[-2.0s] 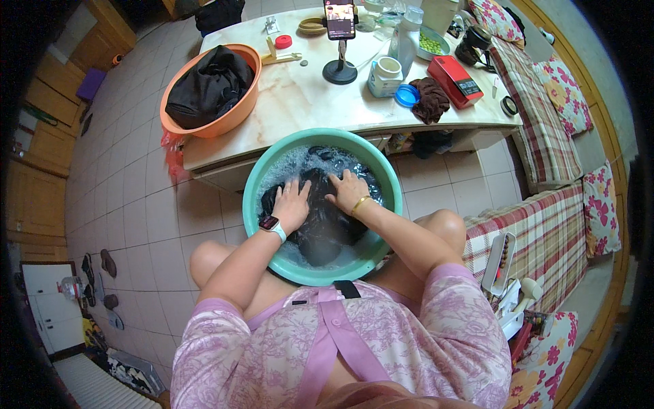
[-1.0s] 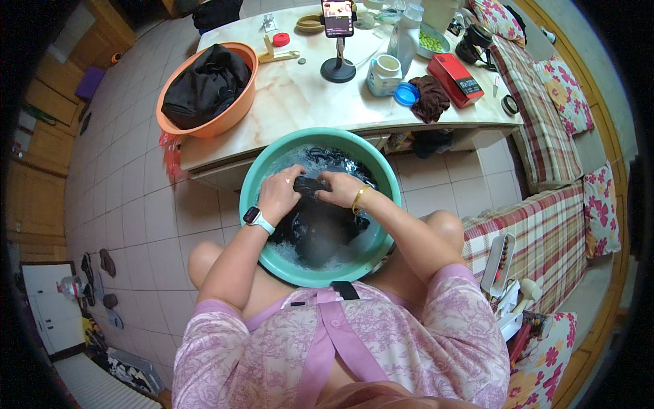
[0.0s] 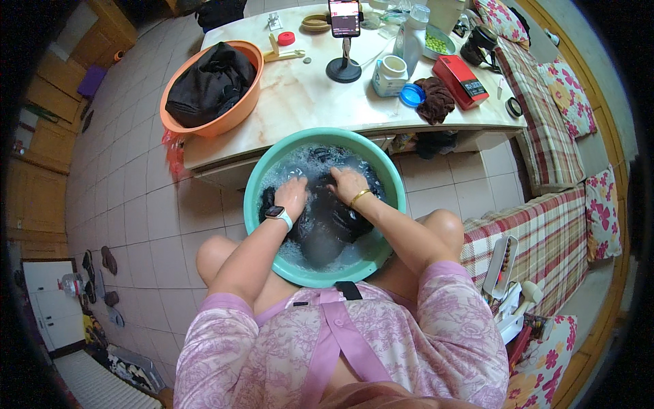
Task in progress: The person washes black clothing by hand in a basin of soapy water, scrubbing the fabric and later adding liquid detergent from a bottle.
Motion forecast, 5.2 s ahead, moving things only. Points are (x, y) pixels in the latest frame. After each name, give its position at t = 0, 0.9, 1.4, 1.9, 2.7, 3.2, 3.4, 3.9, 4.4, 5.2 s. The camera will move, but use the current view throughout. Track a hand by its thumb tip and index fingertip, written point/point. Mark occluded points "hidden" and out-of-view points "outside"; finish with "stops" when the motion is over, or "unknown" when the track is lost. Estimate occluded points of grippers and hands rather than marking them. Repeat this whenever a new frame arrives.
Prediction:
wet black garment: (323, 210) (323, 209) (323, 207) (320, 207) (322, 205) (314, 211) (310, 217) (312, 201) (318, 193) (320, 211)
left hand: (305, 194)/(303, 185) (302, 178)/(314, 183) (311, 189)/(307, 179) (295, 168)/(297, 170) (306, 178)/(317, 186) (300, 173)/(293, 185) (306, 198)/(291, 205) (270, 162)/(279, 154) (274, 170)/(262, 155) (314, 198)/(303, 185)
right hand: (329, 188)/(335, 177) (299, 190)/(311, 190) (328, 178)/(337, 169) (310, 178)/(316, 175) (314, 169)/(326, 174) (312, 211)/(303, 193) (321, 229)/(305, 208) (348, 188)/(350, 178) (344, 166)/(344, 157) (332, 190)/(330, 177)

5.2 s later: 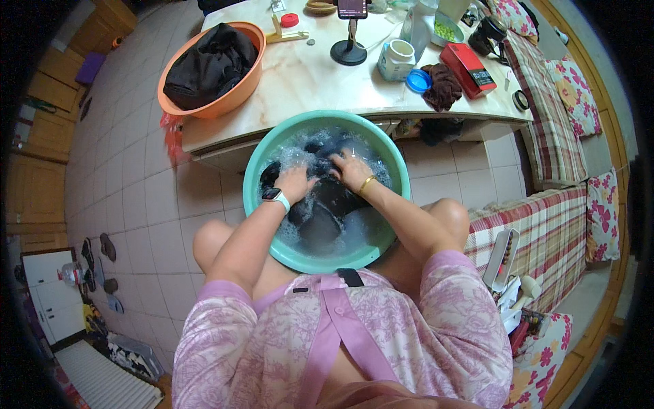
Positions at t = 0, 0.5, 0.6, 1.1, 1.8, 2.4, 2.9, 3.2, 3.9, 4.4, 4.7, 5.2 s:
wet black garment: (320, 194) (316, 192) (317, 192) (322, 194) (323, 191) (317, 193) (323, 196) (324, 196) (320, 206) (323, 195) (324, 191) (318, 181)
left hand: (315, 181)/(304, 168) (289, 155)/(303, 152) (288, 154)/(307, 152) (299, 163)/(315, 171) (310, 172)/(309, 157) (294, 150)/(302, 154) (295, 159)/(312, 162) (310, 161)/(321, 166) (318, 193)/(303, 175) (312, 183)/(304, 163) (317, 201)/(313, 176) (322, 221)/(317, 206)
right hand: (333, 174)/(332, 160) (311, 162)/(315, 160) (307, 167)/(312, 165) (305, 169)/(315, 172) (327, 170)/(329, 155) (311, 170)/(320, 164) (288, 191)/(302, 185) (315, 155)/(329, 160) (328, 186)/(333, 168) (330, 175)/(339, 163) (341, 192)/(347, 180) (338, 209)/(342, 191)

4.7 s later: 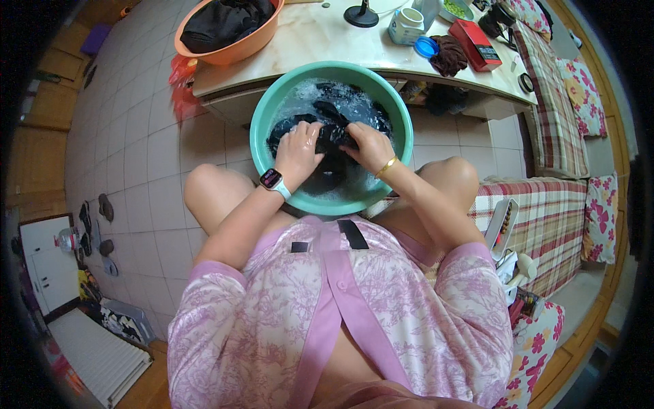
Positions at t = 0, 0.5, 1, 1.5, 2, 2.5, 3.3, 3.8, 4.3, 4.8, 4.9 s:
left hand: (321, 155)/(319, 129) (324, 178)/(320, 163) (321, 173)/(320, 171) (317, 139)/(312, 130) (300, 163)/(298, 147) (314, 146)/(304, 142) (318, 125)/(313, 118) (320, 137)/(324, 127) (287, 107)/(288, 101) (302, 132)/(303, 110) (303, 137)/(303, 116)
right hand: (345, 149)/(352, 137) (341, 166)/(346, 151) (327, 138)/(339, 132) (335, 144)/(338, 131) (370, 114)/(378, 115) (357, 138)/(372, 141) (335, 117)/(335, 108) (353, 109)/(340, 98) (356, 98)/(352, 94) (327, 142)/(333, 125) (329, 143)/(334, 126)

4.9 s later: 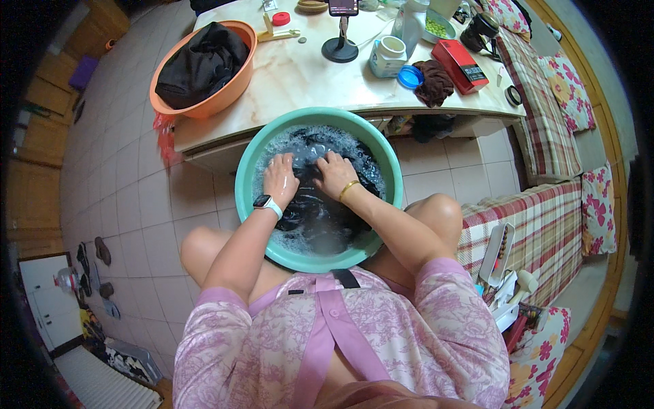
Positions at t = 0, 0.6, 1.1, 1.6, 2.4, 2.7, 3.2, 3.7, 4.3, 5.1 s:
left hand: (291, 179)/(289, 158) (285, 149)/(298, 156) (292, 163)/(304, 162) (296, 157)/(287, 143) (302, 162)/(304, 152) (302, 161)/(301, 148) (298, 189)/(303, 181) (285, 172)/(293, 168) (273, 159)/(269, 154) (264, 150)/(285, 154)
right hand: (318, 183)/(321, 165) (305, 164)/(309, 152) (287, 186)/(294, 174) (326, 156)/(333, 150) (314, 174)/(313, 154) (311, 168)/(321, 163) (340, 146)/(344, 158) (325, 163)/(323, 161) (334, 171)/(332, 172) (330, 161)/(332, 163)

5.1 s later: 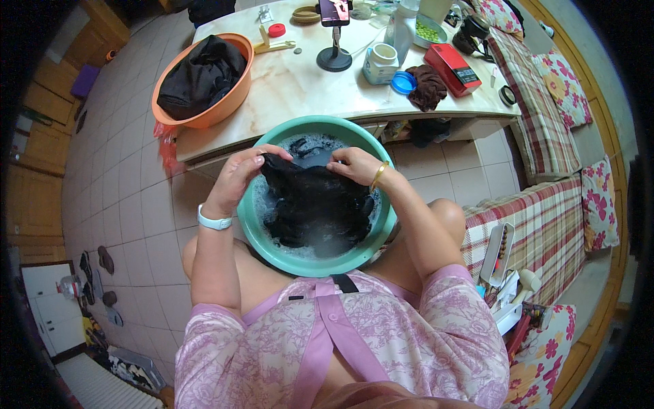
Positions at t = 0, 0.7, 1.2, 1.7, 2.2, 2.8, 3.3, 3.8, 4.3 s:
wet black garment: (316, 202) (311, 201) (315, 194) (310, 196) (299, 194) (313, 189) (319, 206) (317, 196) (321, 202)
left hand: (263, 158)/(284, 162) (232, 160)/(240, 155) (273, 158)/(265, 154) (250, 151)/(245, 142) (239, 148)/(230, 145) (266, 155)/(269, 148) (309, 184)/(301, 167) (282, 152)/(300, 157) (292, 173)/(308, 174)
right hand: (328, 168)/(331, 170) (320, 179)/(318, 174) (339, 162)/(337, 149) (327, 174)/(325, 165) (307, 195)/(312, 170) (330, 156)/(332, 136) (318, 179)/(318, 162) (303, 179)/(298, 174) (291, 212)/(293, 202)

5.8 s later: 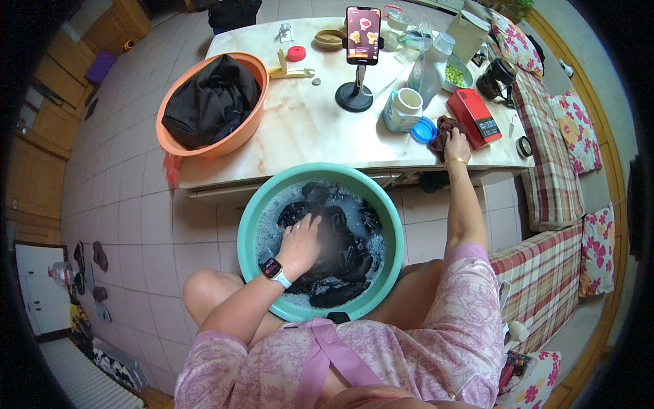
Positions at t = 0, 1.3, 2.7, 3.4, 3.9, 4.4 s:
left hand: (313, 243)/(315, 219) (323, 240)/(323, 217) (310, 230)/(298, 220) (313, 218)/(305, 203) (295, 208)/(311, 207) (299, 212)/(305, 212)
right hand: (444, 135)/(451, 135) (372, 58)/(372, 40) (338, 228)/(342, 212) (327, 211)/(332, 203) (284, 244)/(290, 243) (307, 200)/(315, 208)

